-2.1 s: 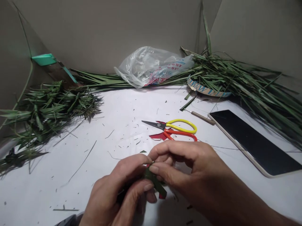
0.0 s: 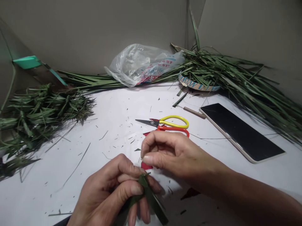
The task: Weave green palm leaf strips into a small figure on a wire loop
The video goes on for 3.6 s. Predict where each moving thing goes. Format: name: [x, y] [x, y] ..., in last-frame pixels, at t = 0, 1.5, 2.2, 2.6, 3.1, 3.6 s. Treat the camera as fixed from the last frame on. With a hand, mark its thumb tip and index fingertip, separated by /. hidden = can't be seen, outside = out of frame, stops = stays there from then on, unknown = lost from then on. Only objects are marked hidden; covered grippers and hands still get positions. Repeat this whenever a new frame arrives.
green palm leaf figure with wire loop: [144, 190] [137, 199] [140, 193] [141, 189] [139, 187] [122, 165]
left hand: [146, 177]/[144, 188] [139, 191]/[140, 181] [144, 182]/[142, 169] [146, 182]/[142, 182] [143, 174]/[140, 185] [123, 148]/[119, 156]
right hand: [140, 161]/[143, 160] [135, 184]/[136, 189] [140, 172]/[143, 176] [139, 170]/[143, 179] [144, 161]/[144, 173] [142, 168]/[143, 181]

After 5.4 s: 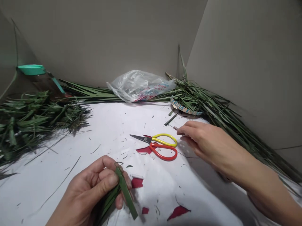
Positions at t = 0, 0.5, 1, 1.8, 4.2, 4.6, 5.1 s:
green palm leaf figure with wire loop: [119, 185] [120, 189] [121, 192] [123, 198] [122, 195] [123, 198] [122, 199]
thin metal needle: hidden hidden hidden [133, 196] [129, 198] [129, 203] [127, 197]
left hand: [122, 168]/[120, 182] [124, 168]/[120, 189] [124, 173]/[119, 185] [132, 175]/[128, 187] [136, 180]/[124, 185] [134, 181]/[132, 186] [135, 184]/[131, 187]
right hand: [185, 137]/[182, 141] [187, 151]/[186, 159] [188, 144]/[184, 145] [152, 184]/[142, 211] [145, 194]/[141, 213] [145, 193]/[151, 224] [121, 213]/[136, 214]

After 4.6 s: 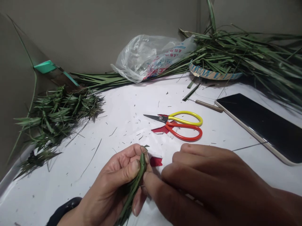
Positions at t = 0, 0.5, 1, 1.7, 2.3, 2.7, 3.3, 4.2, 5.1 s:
thin metal needle: [142, 186] [141, 178] [142, 175] [144, 168] [142, 174] [143, 174] [144, 173] [146, 172] [143, 171]
left hand: [148, 162]/[147, 166] [149, 166]/[145, 168] [146, 160]/[141, 171] [144, 157]/[142, 164] [141, 156]/[141, 166] [141, 156]/[142, 165] [142, 155]/[141, 164] [142, 158]/[142, 166] [144, 159]/[141, 166]
right hand: [160, 177]/[172, 211] [133, 197]/[154, 195] [158, 167]/[163, 196] [138, 185]/[140, 179] [159, 171]/[153, 184] [157, 166]/[162, 190] [164, 169]/[154, 183] [143, 197]/[151, 197] [168, 172]/[145, 171]

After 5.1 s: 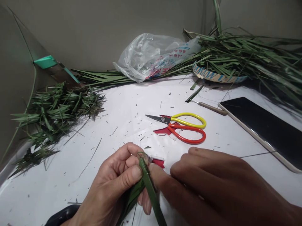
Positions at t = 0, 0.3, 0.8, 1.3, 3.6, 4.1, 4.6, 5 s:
green palm leaf figure with wire loop: [143, 180] [143, 181] [144, 181] [145, 179] [145, 187] [141, 181] [134, 170] [139, 176]
left hand: [148, 161]/[146, 168] [147, 160]/[146, 169] [148, 162]/[148, 167] [147, 161]/[147, 170] [149, 166]/[151, 173] [144, 160]/[141, 166] [137, 149]/[135, 158] [144, 158]/[142, 169]
right hand: [176, 177]/[150, 174] [173, 179]/[160, 191] [168, 174]/[162, 191] [173, 177]/[150, 178] unknown

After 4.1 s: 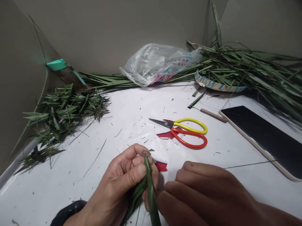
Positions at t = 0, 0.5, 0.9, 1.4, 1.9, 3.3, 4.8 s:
green palm leaf figure with wire loop: [148, 180] [141, 170] [146, 176] [149, 185] [150, 184] [151, 185] [148, 182]
left hand: [150, 161]/[148, 167] [143, 150]/[142, 158] [150, 159]/[149, 169] [155, 166]/[154, 176] [155, 164]/[152, 176] [156, 160]/[154, 172] [152, 160]/[150, 176]

